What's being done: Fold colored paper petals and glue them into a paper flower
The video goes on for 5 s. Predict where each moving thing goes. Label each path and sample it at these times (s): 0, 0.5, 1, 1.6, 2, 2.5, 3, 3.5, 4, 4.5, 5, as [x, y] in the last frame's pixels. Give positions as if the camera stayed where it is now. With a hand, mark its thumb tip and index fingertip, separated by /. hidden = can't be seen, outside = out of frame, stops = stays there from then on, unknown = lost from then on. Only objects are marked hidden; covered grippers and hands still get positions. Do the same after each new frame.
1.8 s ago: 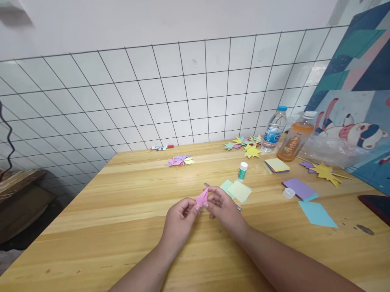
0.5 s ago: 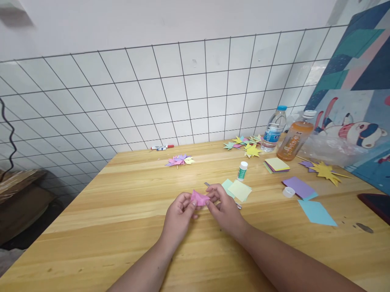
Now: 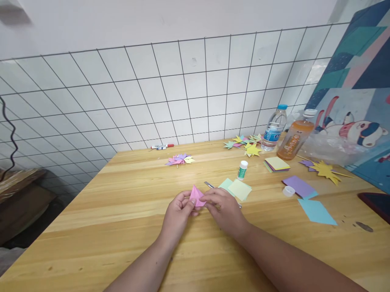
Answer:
pink folded paper petal: [197, 197] [199, 199] [197, 197] [197, 200] [198, 201] [200, 200] [199, 202] [202, 205] [197, 199] [204, 206] [204, 206]
left hand: [199, 199]/[197, 193] [200, 200]/[198, 195] [201, 200]/[198, 196] [205, 206]/[202, 198] [205, 205]/[200, 204] [205, 204]/[202, 204] [205, 204]/[202, 206] [208, 206]/[205, 208] [200, 199]/[199, 199] [205, 205]/[206, 207] [205, 205]/[209, 203]
right hand: [207, 202]/[199, 201] [209, 204]/[202, 193] [207, 202]/[203, 203] [206, 203]/[202, 206] [203, 206]/[202, 203] [203, 204]/[204, 204] [204, 202]/[205, 205] [206, 200]/[209, 204] [209, 194]/[205, 197] [207, 199]/[202, 199] [205, 200]/[201, 202]

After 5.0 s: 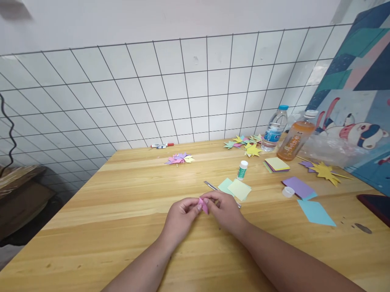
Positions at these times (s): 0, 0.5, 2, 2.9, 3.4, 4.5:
left hand: [204, 205]/[208, 203] [204, 204]/[208, 203] [202, 201]/[200, 203] [198, 197]/[200, 198] [200, 199]/[202, 200] [202, 200]/[202, 201]

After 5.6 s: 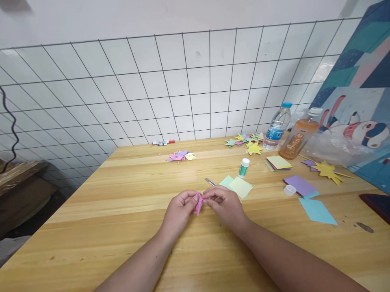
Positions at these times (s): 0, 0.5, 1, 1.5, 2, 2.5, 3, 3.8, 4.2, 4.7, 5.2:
left hand: [201, 195]/[201, 197] [205, 200]/[203, 192] [207, 202]/[204, 198] [204, 198]/[204, 197] [205, 199]/[204, 198] [203, 196]/[205, 199] [203, 195]/[203, 200] [201, 197]/[201, 202] [200, 197]/[201, 200] [200, 197]/[199, 204] [201, 196]/[200, 203]
right hand: [205, 200]/[202, 198] [208, 201]/[201, 202] [209, 198]/[204, 198] [206, 198]/[206, 196] [207, 196]/[207, 196] [205, 199]/[204, 199] [204, 201]/[200, 200] [206, 201]/[199, 203] [202, 200]/[204, 198] [204, 201]/[205, 205] [202, 203]/[206, 205]

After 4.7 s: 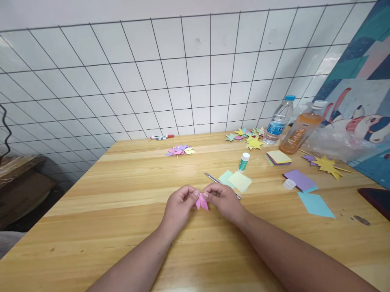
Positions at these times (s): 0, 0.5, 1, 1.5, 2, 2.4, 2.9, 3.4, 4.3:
pink folded paper petal: [201, 202] [201, 199] [204, 198] [201, 198] [199, 195] [200, 196] [202, 191] stops
right hand: [203, 195]/[204, 199] [201, 196]/[205, 199] [202, 193]/[208, 197] [202, 194]/[204, 199] [203, 192]/[202, 192] [206, 189]/[206, 193] stops

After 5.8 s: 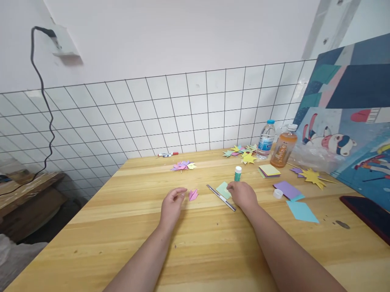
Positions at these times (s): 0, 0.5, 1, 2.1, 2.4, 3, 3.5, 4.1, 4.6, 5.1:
pale yellow paper square: hidden hidden [229, 185] [198, 196] [201, 195] [203, 198] [200, 202] [196, 199] [200, 202] [203, 197]
left hand: [184, 193]/[187, 190] [186, 193]/[188, 191] [193, 193]/[195, 198] [201, 198]/[204, 200] [201, 197]/[205, 203] [204, 202]/[206, 212] [201, 198]/[202, 204] [199, 197]/[198, 195] [198, 196]/[198, 199] [202, 198]/[204, 202]
right hand: [231, 189]/[228, 189] [232, 182]/[230, 184] [233, 177]/[232, 177] [204, 201]/[204, 203] [206, 195]/[208, 200] [206, 197]/[209, 199] [209, 202]/[204, 208] [209, 208]/[198, 202] [208, 207]/[202, 205] [205, 199]/[208, 200]

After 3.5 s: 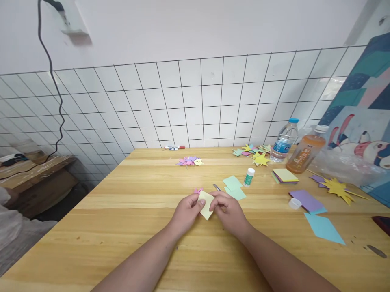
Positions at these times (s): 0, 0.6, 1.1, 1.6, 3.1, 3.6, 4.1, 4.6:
pale yellow paper square: [206, 204] [202, 200] [206, 204] [210, 199] [211, 199] [208, 195] stops
left hand: [208, 199]/[208, 206] [205, 198]/[204, 196] [204, 197]/[204, 201] [209, 200]/[210, 205] [207, 203]/[207, 211] [205, 200]/[204, 207] [197, 191]/[204, 193] [203, 197]/[204, 193]
right hand: [216, 205]/[210, 210] [215, 211]/[203, 203] [215, 210]/[208, 208] [212, 201]/[214, 202] [208, 205]/[211, 208] [215, 194]/[219, 200] [216, 193]/[219, 198] [215, 198]/[218, 179]

